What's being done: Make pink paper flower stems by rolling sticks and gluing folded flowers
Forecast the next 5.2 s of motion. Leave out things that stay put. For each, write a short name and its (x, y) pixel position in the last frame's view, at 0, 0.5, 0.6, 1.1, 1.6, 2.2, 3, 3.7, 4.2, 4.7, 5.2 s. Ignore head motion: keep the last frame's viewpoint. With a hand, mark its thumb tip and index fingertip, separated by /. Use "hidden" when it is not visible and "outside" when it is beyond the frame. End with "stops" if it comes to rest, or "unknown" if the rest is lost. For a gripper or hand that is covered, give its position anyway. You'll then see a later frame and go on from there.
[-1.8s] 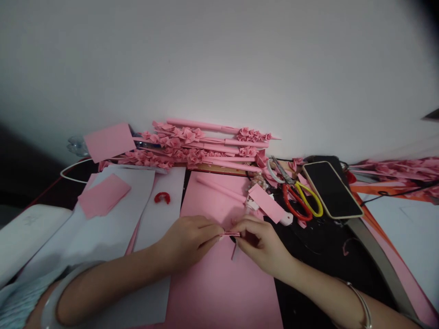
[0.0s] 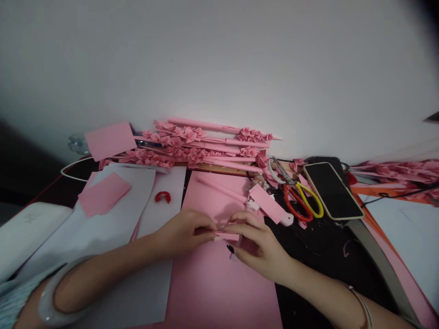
right hand: (236, 246)/(222, 230) (236, 246)/(222, 230) (236, 245)/(223, 229) (239, 243)/(224, 231) (240, 242)/(224, 230) (241, 238)/(227, 229) (241, 238)/(227, 229) (242, 238)/(230, 229) stops

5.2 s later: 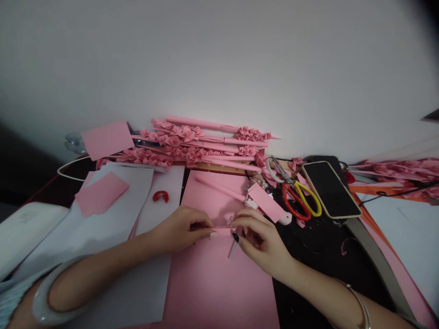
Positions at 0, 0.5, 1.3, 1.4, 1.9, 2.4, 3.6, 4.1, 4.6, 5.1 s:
right hand: (240, 236)/(229, 227) (240, 238)/(226, 228) (238, 242)/(224, 225) (238, 242)/(223, 225) (237, 246)/(221, 228) (238, 246)/(221, 227) (243, 239)/(227, 221) (242, 238)/(227, 221) (243, 241)/(224, 223) (242, 245)/(223, 224)

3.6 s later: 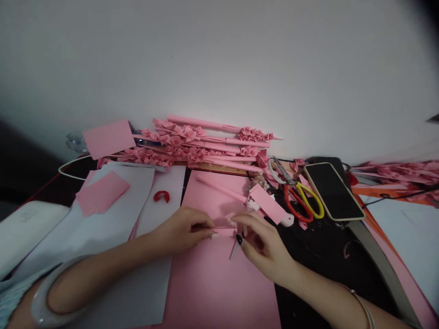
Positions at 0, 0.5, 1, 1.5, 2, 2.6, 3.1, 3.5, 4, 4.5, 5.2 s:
right hand: (245, 240)/(229, 223) (244, 240)/(229, 223) (245, 243)/(226, 224) (244, 247)/(224, 226) (242, 248)/(223, 225) (241, 249)/(222, 225) (245, 246)/(227, 228) (245, 241)/(229, 227) (246, 240)/(232, 227) (246, 236)/(243, 208) (247, 243)/(229, 227)

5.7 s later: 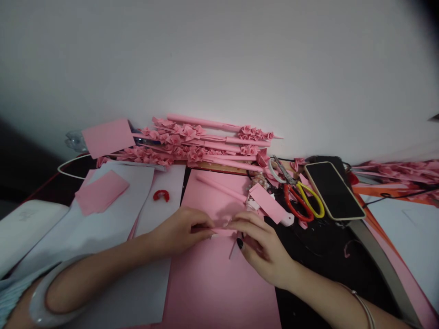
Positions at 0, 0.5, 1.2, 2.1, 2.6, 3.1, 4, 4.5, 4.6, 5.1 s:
left hand: (216, 232)/(211, 236) (215, 232)/(211, 236) (208, 234)/(207, 223) (210, 235)/(205, 233) stops
right hand: (247, 247)/(227, 227) (245, 244)/(234, 213) (266, 224)/(252, 194) (247, 249)/(228, 223) (247, 251)/(226, 226) (244, 253)/(226, 222) (245, 248)/(226, 226) (246, 246)/(229, 225) stops

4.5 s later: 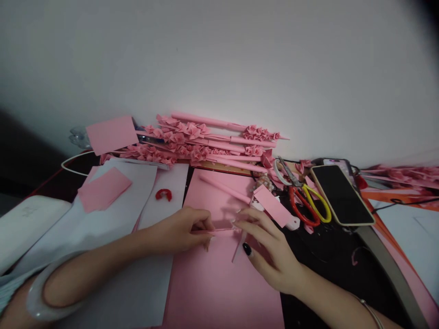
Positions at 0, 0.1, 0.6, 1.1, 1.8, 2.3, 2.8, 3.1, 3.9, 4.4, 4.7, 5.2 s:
right hand: (250, 250)/(233, 228) (250, 250)/(234, 227) (251, 249)/(234, 226) (251, 250)/(235, 226) (249, 255)/(233, 226) (248, 255)/(232, 225) (250, 250)/(234, 221) (250, 248)/(236, 221) (252, 243)/(243, 216) (248, 230)/(257, 236) (253, 222)/(252, 235) (256, 220)/(250, 223)

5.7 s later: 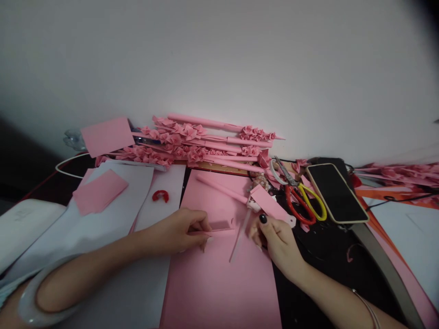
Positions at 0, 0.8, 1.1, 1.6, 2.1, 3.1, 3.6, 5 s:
small folded pink paper strip: (217, 233) (217, 233) (217, 233) (217, 233) (217, 232) (216, 232) (216, 242) (219, 218)
left hand: (210, 239)/(206, 239) (209, 239)/(206, 239) (209, 238)/(205, 238) (210, 239)/(205, 238) (209, 238)/(205, 238) (209, 238)/(205, 238) (207, 245)/(206, 248) (213, 223)/(204, 227)
right hand: (260, 216)/(255, 243) (251, 221)/(257, 238) (251, 223)/(255, 234) (243, 232)/(249, 239) (250, 229)/(262, 244) (258, 166)/(242, 159) (223, 251)/(226, 249) (254, 220)/(268, 241)

